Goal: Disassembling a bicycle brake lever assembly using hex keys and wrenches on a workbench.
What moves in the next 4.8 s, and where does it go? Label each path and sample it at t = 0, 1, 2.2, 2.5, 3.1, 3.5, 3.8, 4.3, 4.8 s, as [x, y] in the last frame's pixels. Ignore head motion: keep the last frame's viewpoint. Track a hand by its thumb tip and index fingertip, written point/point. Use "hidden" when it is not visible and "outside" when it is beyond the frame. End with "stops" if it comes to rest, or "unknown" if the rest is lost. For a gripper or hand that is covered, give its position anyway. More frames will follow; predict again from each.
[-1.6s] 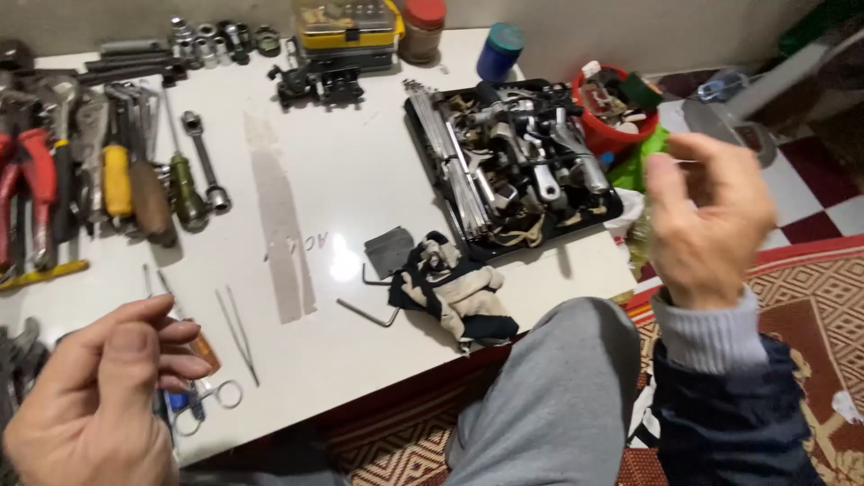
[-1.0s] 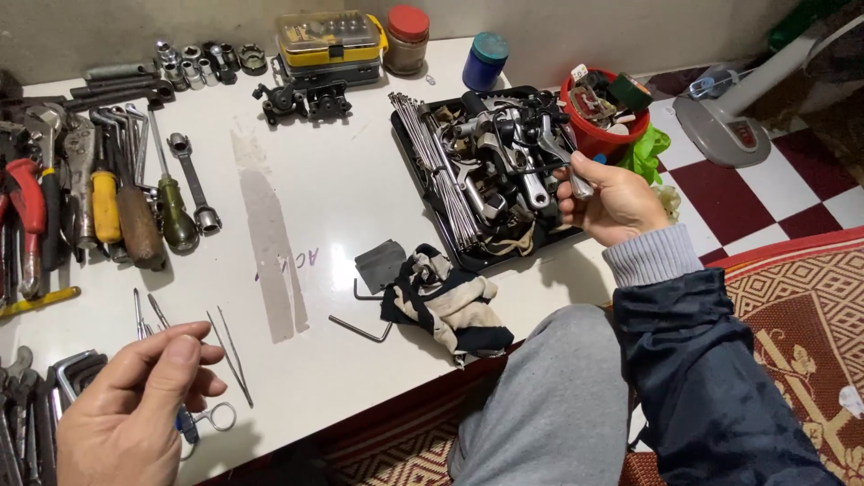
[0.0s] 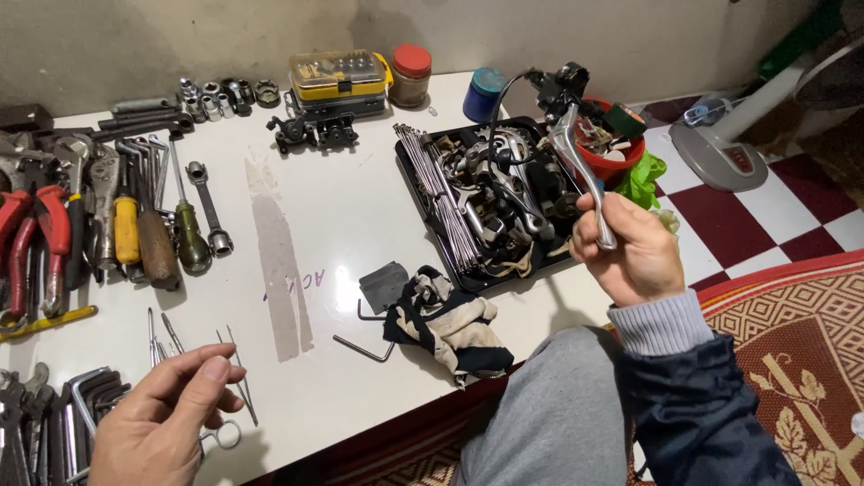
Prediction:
black brake lever assembly with silver handle: [564, 119] [311, 255] [265, 323] [266, 326] [267, 332] [269, 331] [266, 331] [293, 332] [292, 330]
left hand: [216, 360]/[231, 351] [265, 327]/[270, 295] [216, 310]/[271, 304] [225, 315]/[276, 307] [228, 322]/[279, 316] [231, 323]/[282, 315] [233, 327]/[283, 317] [257, 326]/[297, 320] [247, 326]/[301, 326]
right hand: [606, 198]/[584, 203] [399, 368]/[386, 375] [470, 300]/[466, 297] [462, 297]/[458, 295] [469, 321]/[462, 311] unknown

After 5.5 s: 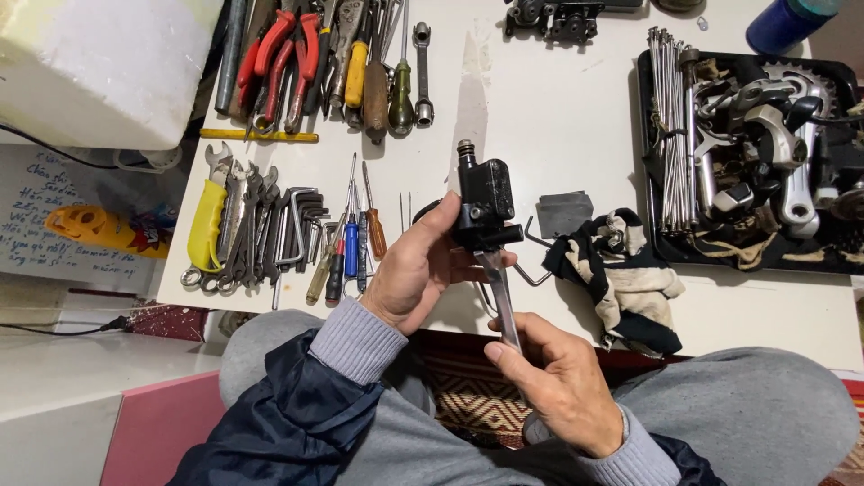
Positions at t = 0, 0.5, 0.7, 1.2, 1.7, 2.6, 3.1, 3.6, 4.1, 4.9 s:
black brake lever assembly with silver handle: [486, 220] [490, 221] [489, 220] [485, 218] [474, 214] [450, 208] [456, 207] [455, 214] stops
black and beige cloth: [617, 277] [617, 277] [617, 277] [617, 277] [617, 277] [640, 252] [634, 249] [683, 261] stops
left hand: [451, 195]/[502, 210] [460, 203]/[505, 213] [461, 202]/[505, 218] [457, 198]/[500, 226] [445, 193]/[486, 210] [418, 175]/[458, 191] [427, 176]/[464, 191] [427, 181]/[454, 184] [431, 186]/[455, 198] [436, 187]/[457, 196]
right hand: [492, 347]/[485, 335] [488, 346]/[479, 328] [488, 345]/[479, 331] [487, 346]/[479, 338] [515, 339]/[505, 311] [640, 269]/[666, 257] [592, 285]/[613, 256] [544, 308]/[559, 299] [552, 303]/[565, 293] [554, 304]/[566, 296]

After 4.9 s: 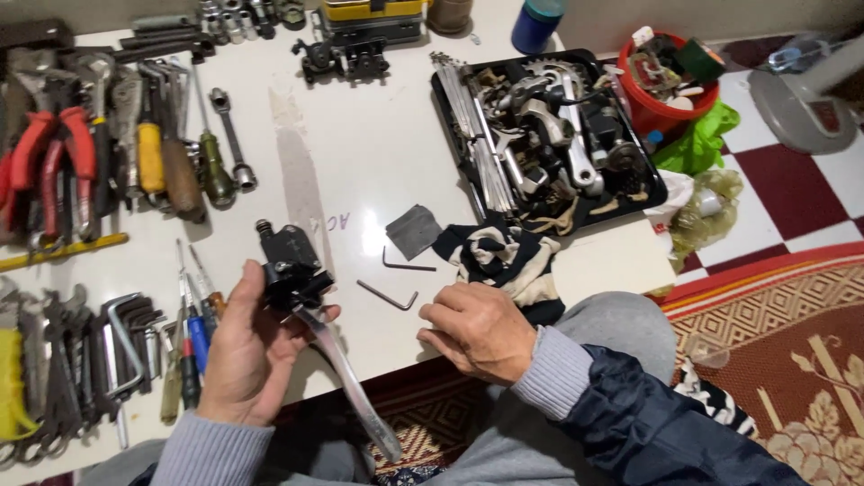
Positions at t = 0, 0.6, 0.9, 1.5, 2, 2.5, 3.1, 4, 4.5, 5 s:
black brake lever assembly with silver handle: [296, 278] [299, 280] [299, 280] [295, 284] [294, 282] [311, 283] [336, 284] [331, 282] [362, 304] [389, 318]
left hand: [254, 264]/[288, 262] [254, 263]/[302, 263] [251, 260]/[303, 263] [249, 261]/[305, 265] [254, 265]/[303, 273] [279, 272]/[324, 285] [326, 287]/[349, 279] [319, 286]/[345, 279] [365, 320]/[372, 284] [388, 345]/[393, 294]
right hand: [420, 330]/[429, 318] [421, 329]/[425, 321] [432, 315]/[434, 310] [423, 268]/[417, 238] [415, 270]/[410, 234] [376, 287]/[362, 277] [371, 301]/[362, 293] [371, 304]/[362, 292] [398, 242]/[388, 246] [392, 247]/[385, 254]

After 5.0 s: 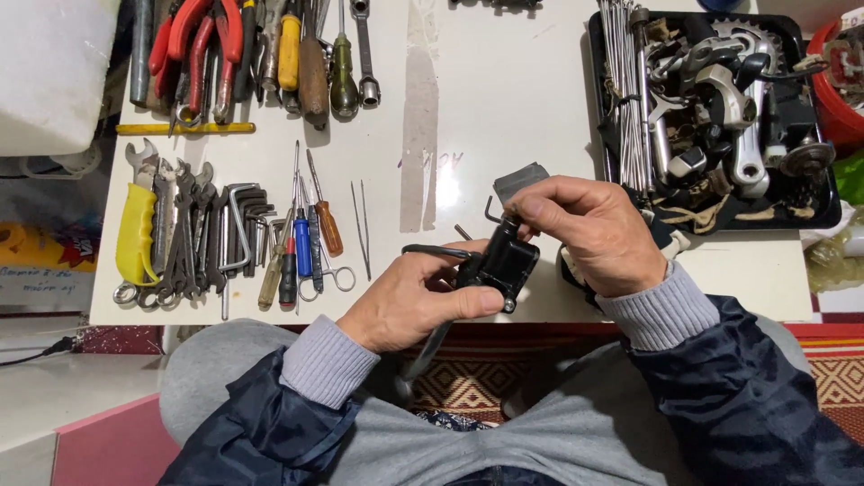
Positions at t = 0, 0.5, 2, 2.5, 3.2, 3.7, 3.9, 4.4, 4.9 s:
black brake lever assembly with silver handle: [502, 270] [499, 278] [381, 204] [372, 211] [407, 224] [435, 298] [434, 300] [413, 303] [403, 301]
pair of L-shaped hex keys: [479, 220] [479, 220] [481, 236] [475, 232] [475, 238] [410, 226] [394, 229] [377, 224] [341, 205]
left hand: [509, 298]/[510, 247] [496, 284]/[500, 268] [341, 170]/[397, 181] [338, 175]/[389, 188] [399, 200]/[421, 222] [437, 287]/[451, 300] [432, 294]/[454, 305] [410, 294]/[428, 304] [400, 291]/[414, 302]
right hand: [522, 197]/[509, 203] [519, 205]/[512, 216] [488, 263]/[519, 228] [493, 229]/[506, 217] [487, 251]/[507, 236] [434, 241]/[445, 226] [417, 237]/[427, 226] [393, 223]/[402, 219] [351, 178]/[355, 178]

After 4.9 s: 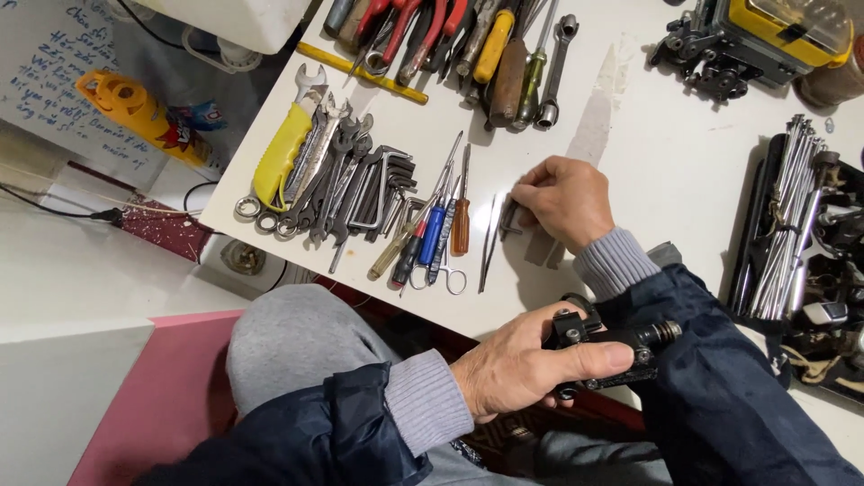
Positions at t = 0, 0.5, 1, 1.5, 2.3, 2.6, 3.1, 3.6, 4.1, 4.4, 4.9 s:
black brake lever assembly with silver handle: [601, 354] [601, 352] [607, 348] [607, 337] [591, 294] [592, 289] [591, 293] [592, 296] [607, 278] [663, 235] [689, 262]
pair of L-shaped hex keys: [510, 216] [500, 191] stops
double-ended socket wrench: [558, 72] [558, 72] [558, 72] [558, 72] [558, 72] [563, 72] [568, 105] [583, 131] [652, 153] [687, 190] [765, 285]
thin metal tweezers: [490, 243] [490, 243] [475, 234] [482, 236] [482, 236] [482, 236] [482, 236] [482, 236] [482, 236] hidden hidden
left hand: [625, 349]/[595, 355] [627, 349]/[592, 359] [633, 351]/[608, 355] [632, 338]/[594, 343] [626, 314]/[599, 281] [632, 297]/[576, 265] [622, 286]/[599, 285] [629, 290]/[604, 288] [625, 206]/[639, 249] [699, 156]/[688, 212] [744, 223]/[685, 249]
right hand: [513, 191]/[519, 193] [511, 233]/[520, 215] [480, 252]/[501, 191] [589, 216]/[601, 194] [541, 155]/[552, 111] [537, 136]/[550, 110] [561, 147]/[574, 152] [615, 152]/[589, 144] [648, 193]/[664, 148] [717, 203]/[730, 167] outside/[768, 251]

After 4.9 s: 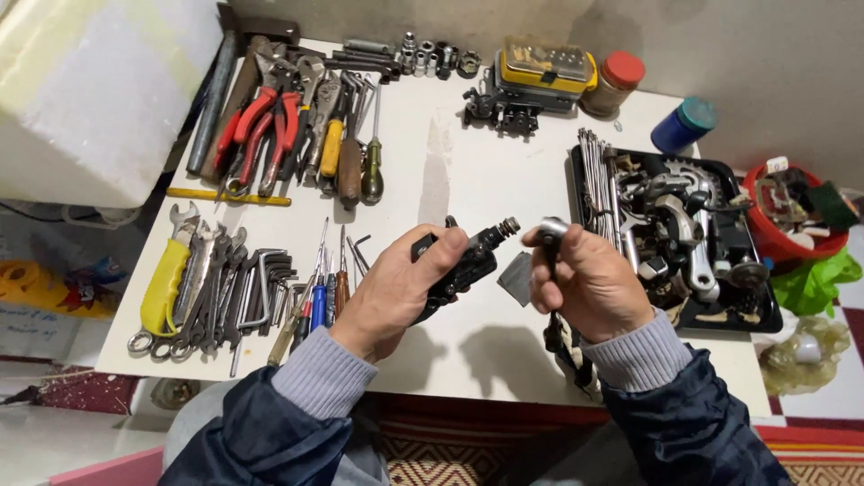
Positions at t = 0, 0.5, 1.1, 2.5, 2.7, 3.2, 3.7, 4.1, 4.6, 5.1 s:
black brake lever assembly with silver handle: [454, 267] [488, 262] [487, 268] [474, 280] [474, 276] [479, 274] [483, 279] [484, 292] [480, 283] [482, 296]
double-ended socket wrench: [551, 263] [572, 303] [569, 303] [578, 298] [568, 301] [567, 302] [561, 306] [567, 300] [562, 293] [566, 293]
left hand: [459, 230]/[461, 257] [519, 287]/[486, 239] [517, 297]/[487, 247] [498, 248]/[484, 262] [505, 255]/[483, 258] [524, 297]/[478, 237] [530, 302]/[482, 244] [506, 265]/[495, 282] [515, 285]/[482, 268] [508, 269]/[490, 292]
right hand: [576, 224]/[530, 239] [578, 226]/[547, 269] [578, 235]/[529, 250] [578, 239]/[541, 225] [569, 244]/[545, 222] [563, 253]/[550, 241] [565, 259]/[555, 244] [584, 260]/[564, 245] [573, 266]/[564, 251] [577, 285]/[575, 259]

